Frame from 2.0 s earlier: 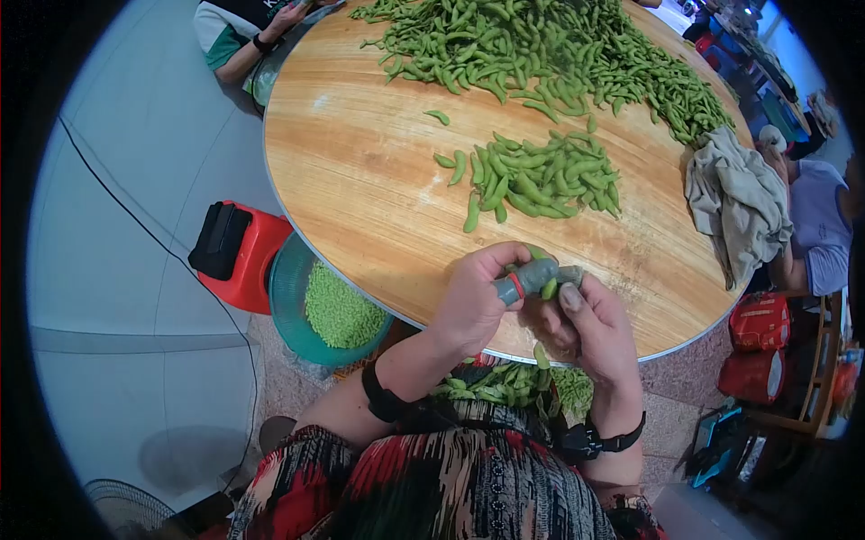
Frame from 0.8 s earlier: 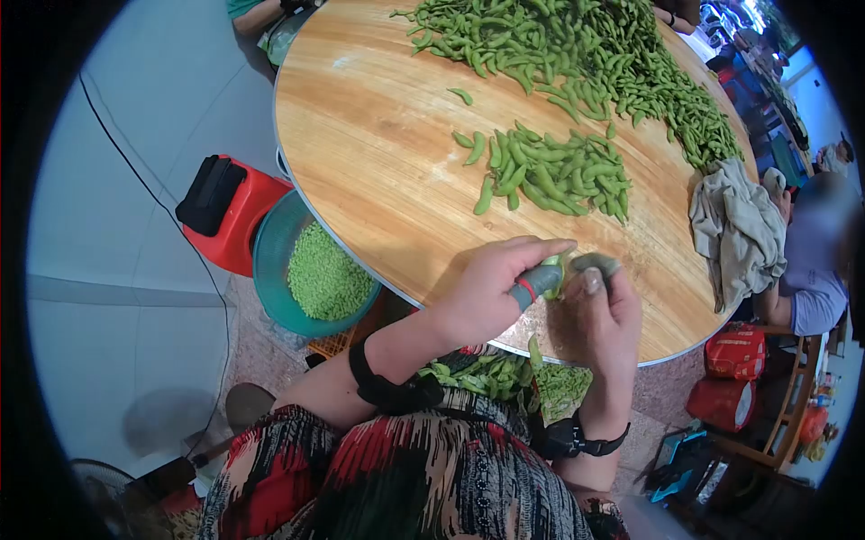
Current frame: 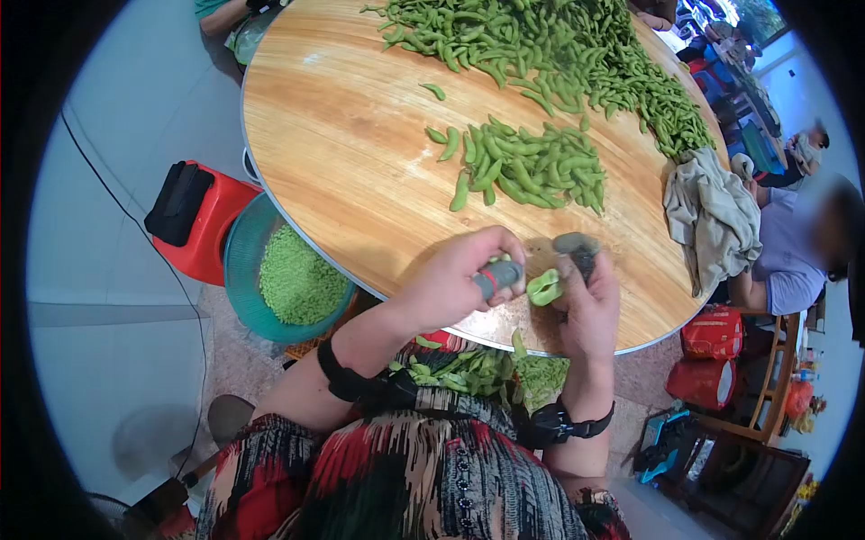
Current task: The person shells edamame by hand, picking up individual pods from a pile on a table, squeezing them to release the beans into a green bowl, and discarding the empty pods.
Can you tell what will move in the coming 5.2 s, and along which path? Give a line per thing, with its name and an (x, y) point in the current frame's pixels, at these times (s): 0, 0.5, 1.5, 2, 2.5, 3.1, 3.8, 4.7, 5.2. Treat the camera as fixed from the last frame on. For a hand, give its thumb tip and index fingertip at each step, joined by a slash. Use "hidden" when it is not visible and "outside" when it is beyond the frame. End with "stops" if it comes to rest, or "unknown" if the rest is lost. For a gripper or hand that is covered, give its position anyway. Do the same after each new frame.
small black-handled blade: (582, 263) (598, 199) (553, 322) (554, 307) (586, 251) (599, 289) (561, 316) (576, 242) (575, 309)
green edamame pod: hidden (585, 196) (548, 296) (547, 294) (549, 302) (552, 311) hidden hidden hidden
green edamame pod: hidden hidden (569, 239) (569, 239) (566, 230) (573, 271) (549, 296) hidden hidden
green edamame pod: hidden hidden (551, 231) (551, 231) (551, 231) (551, 231) (551, 231) (562, 225) (548, 301)
handful of shelled green beans: (497, 259) (474, 244) (505, 270) (518, 267) (517, 275) (516, 284) (521, 275) (489, 233) (514, 267)
left hand: (513, 278)/(520, 264) (507, 248)/(508, 250) (546, 288)/(541, 271) (547, 292)/(546, 285) (516, 243)/(518, 238) (539, 317)/(560, 298) (550, 287)/(554, 275) (509, 246)/(517, 236) (544, 285)/(557, 274)
right hand: (560, 258)/(559, 245) (595, 194)/(602, 189) (558, 305)/(542, 322) (553, 293)/(542, 297) (564, 249)/(563, 250) (584, 280)/(575, 284) (563, 300)/(548, 317) (573, 251)/(574, 234) (566, 300)/(548, 313)

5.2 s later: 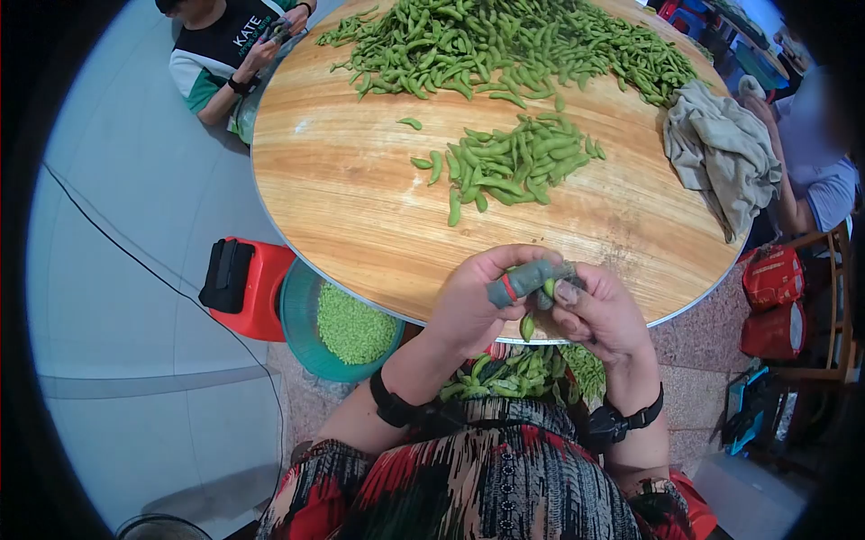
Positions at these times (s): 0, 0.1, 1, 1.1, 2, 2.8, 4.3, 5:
small black-handled blade: (573, 288) (565, 303) (566, 274) (564, 270) (589, 233) (578, 319) (577, 260) (578, 242)
green edamame pod: (549, 286) (547, 283) (535, 257) (530, 253) (565, 323) hidden hidden hidden
green edamame pod: hidden hidden hidden hidden (563, 217) (559, 283) (558, 272) (554, 258)
handful of shelled green beans: (501, 262) (506, 268) (503, 265) (493, 257) (512, 289) hidden (530, 282) (481, 264)
left hand: (533, 272)/(548, 258) (533, 268)/(542, 263) (534, 269)/(532, 252) (523, 262)/(522, 244) (554, 307)/(565, 280) (546, 286)/(555, 284) (544, 295)/(544, 236) (499, 271)/(509, 255)
right hand: (559, 281)/(548, 298) (558, 281)/(547, 302) (551, 270)/(539, 275) (547, 263)/(538, 266) (564, 234)/(571, 234) (575, 294)/(566, 308) (553, 264)/(553, 245) (554, 256)/(556, 242)

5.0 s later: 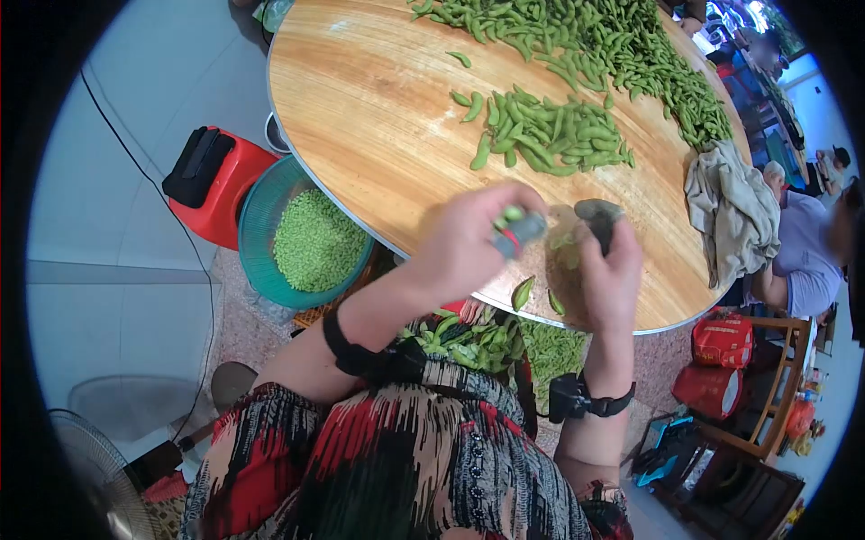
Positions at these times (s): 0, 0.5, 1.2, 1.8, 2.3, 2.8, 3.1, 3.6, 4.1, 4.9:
small black-handled blade: (601, 231) (661, 183) (605, 269) (580, 291) (589, 286) (627, 210) (630, 235) (590, 286) (584, 282) (605, 255)
green edamame pod: (562, 239) (599, 281) hidden hidden hidden hidden hidden hidden hidden hidden
green edamame pod: hidden hidden (584, 260) (565, 255) (576, 251) (602, 272) hidden hidden hidden hidden
green edamame pod: hidden hidden (609, 190) (609, 190) (609, 190) (603, 188) (608, 205) (576, 248) (578, 259) (578, 238)
left hand: (524, 230)/(541, 218) (284, 205)/(285, 189) (561, 255)/(575, 240) (559, 242)/(560, 239) (588, 263)/(581, 260) (526, 226)/(542, 219) (570, 247)/(581, 228) (577, 232)/(571, 232) (584, 249)/(583, 252) (587, 245)/(596, 223)
right hand: (575, 236)/(578, 223) (645, 178)/(647, 167) (577, 253)/(573, 254) (589, 264)/(565, 285) (581, 269)/(563, 261) (616, 195)/(623, 200) (613, 230)/(609, 232) (603, 262)/(574, 278) (586, 267)/(571, 277) (583, 254)/(574, 256)

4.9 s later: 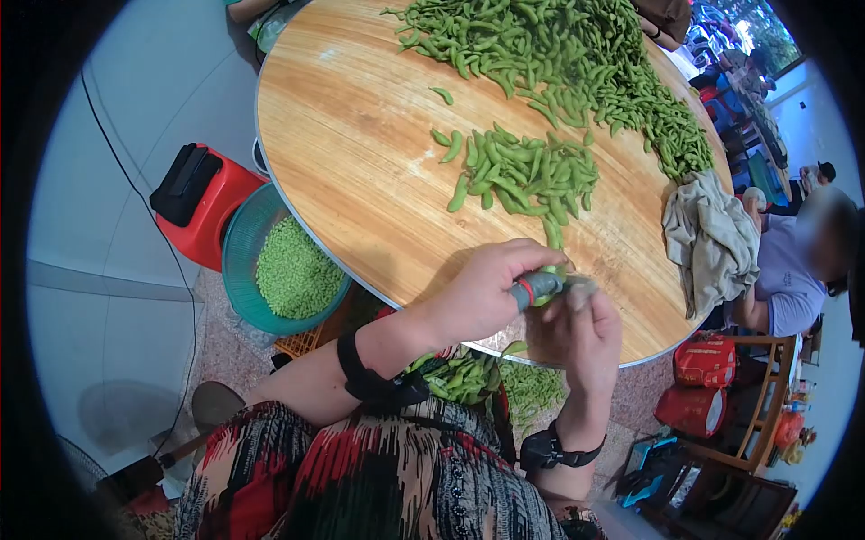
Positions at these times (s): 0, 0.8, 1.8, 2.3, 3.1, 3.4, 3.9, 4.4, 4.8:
small black-handled blade: (577, 297) (588, 289) (612, 284) (560, 337) (563, 339) (558, 326) (561, 314) (625, 196) (617, 281)
green edamame pod: (547, 286) (549, 315) hidden hidden hidden hidden hidden hidden hidden
green edamame pod: hidden hidden (587, 271) (551, 294) (550, 314) (546, 295) (555, 277) (580, 305) hidden
green edamame pod: hidden hidden hidden (606, 192) (606, 192) (606, 192) (606, 192) (607, 192) (598, 259)
handful of shelled green beans: hidden hidden (530, 277) (515, 278) (513, 275) (513, 274) (520, 274) (511, 281) (514, 280)
left hand: (557, 291)/(569, 268) (526, 321)/(555, 292) (558, 291)/(562, 275) (553, 286)/(554, 293) (554, 296)/(552, 301) (550, 280)/(543, 286) (556, 292)/(553, 287) (534, 286)/(540, 277) (552, 344)/(576, 323)
right hand: (556, 297)/(547, 298) (576, 283)/(575, 269) (598, 276)/(592, 273) (578, 311)/(548, 333) (570, 310)/(553, 316) (564, 308)/(544, 317) (561, 294)/(547, 295) (623, 190)/(629, 196) (602, 276)/(606, 270)

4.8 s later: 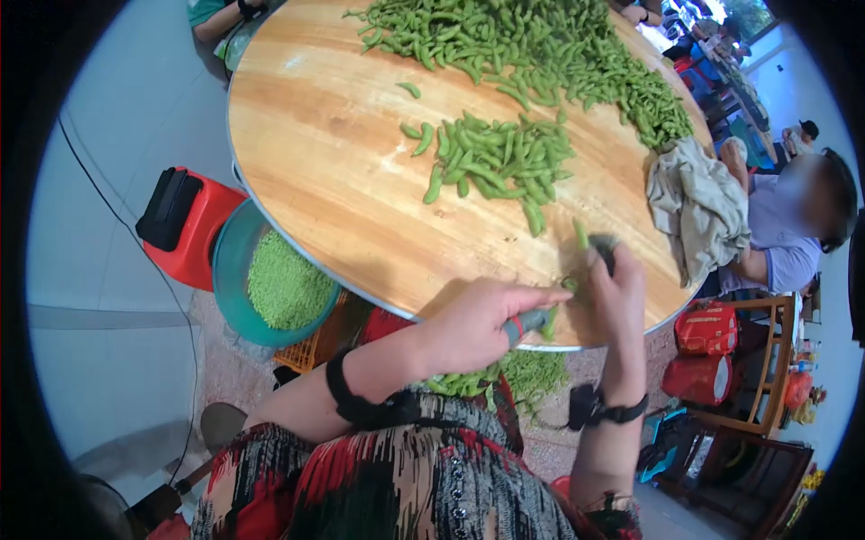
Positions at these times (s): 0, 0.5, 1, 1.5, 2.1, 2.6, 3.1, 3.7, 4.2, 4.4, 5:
small black-handled blade: (604, 255) (559, 317) (553, 308) (561, 269) (573, 254) (550, 221) (568, 246) (549, 292) (550, 287) (557, 281) (580, 263)
green edamame pod: (581, 235) (544, 285) (543, 287) (540, 234) (535, 259) hidden hidden hidden hidden hidden hidden
green edamame pod: hidden hidden hidden hidden hidden (535, 208) (543, 235) (531, 258) (526, 248) (537, 250) (560, 251)
handful of shelled green beans: (496, 264) (499, 263) (503, 261) (504, 235) (494, 231) (485, 229) hidden hidden (507, 252) (509, 251) (532, 272)
left hand: (542, 325)/(565, 302) (535, 269)/(537, 270) (540, 270)/(544, 262) (543, 250)/(539, 232) (528, 247)/(540, 234) (508, 235)/(525, 220) (521, 232)/(530, 211) (529, 237)/(533, 238) (545, 266)/(546, 260) (541, 271)/(546, 239) (542, 285)/(552, 221)
right hand: (587, 252)/(592, 246) (567, 295)/(541, 314) (554, 288)/(534, 283) (548, 255)/(538, 256) (553, 240)/(554, 229) (544, 225)/(557, 225) (544, 242)/(554, 234) (551, 271)/(537, 293) (539, 278)/(528, 279) (552, 273)/(541, 274) (558, 258)/(561, 237)

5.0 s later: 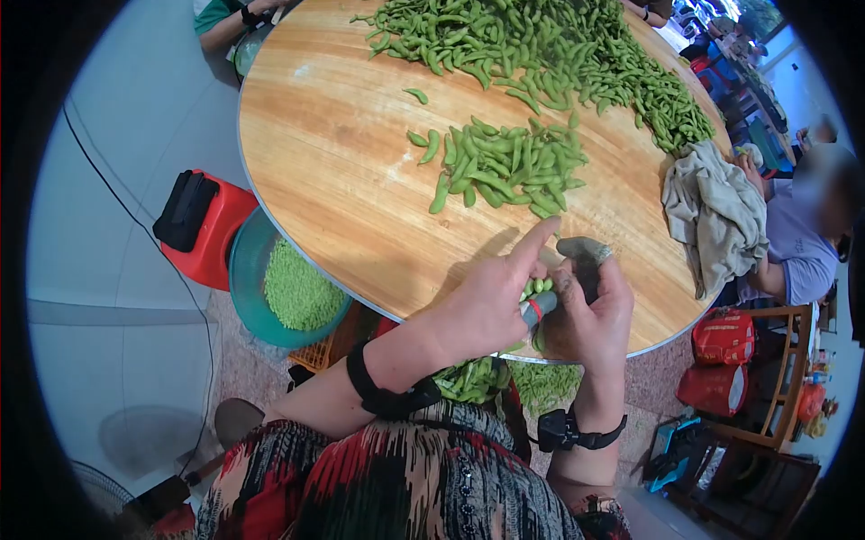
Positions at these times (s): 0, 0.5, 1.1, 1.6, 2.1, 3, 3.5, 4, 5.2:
small black-handled blade: (587, 277) (625, 237) (565, 301) (535, 283) (546, 320) (546, 319) (563, 324) (553, 312) (563, 277)
green edamame pod: (566, 264) (586, 265) hidden hidden hidden hidden hidden hidden hidden
green edamame pod: (542, 213) (542, 213) (542, 213) (501, 265) (533, 273) (530, 292) (544, 295) (536, 276) (501, 266)
handful of shelled green beans: (537, 286) (528, 257) hidden hidden hidden hidden hidden hidden hidden
left hand: (547, 300)/(558, 233) (545, 274)/(553, 256) (260, 284)/(254, 273) (454, 306)/(502, 275) (530, 271)/(519, 263) (529, 276)/(527, 286) (542, 282)/(536, 297) (525, 257)/(529, 258) (498, 254)/(517, 236)
right hand: (564, 271)/(568, 250) (609, 242)/(605, 221) (541, 327)/(550, 312) (515, 290)/(533, 291) (548, 295)/(529, 325) (546, 295)/(535, 302) (555, 305)/(545, 328) (549, 291)/(534, 311) (539, 269)/(543, 260)

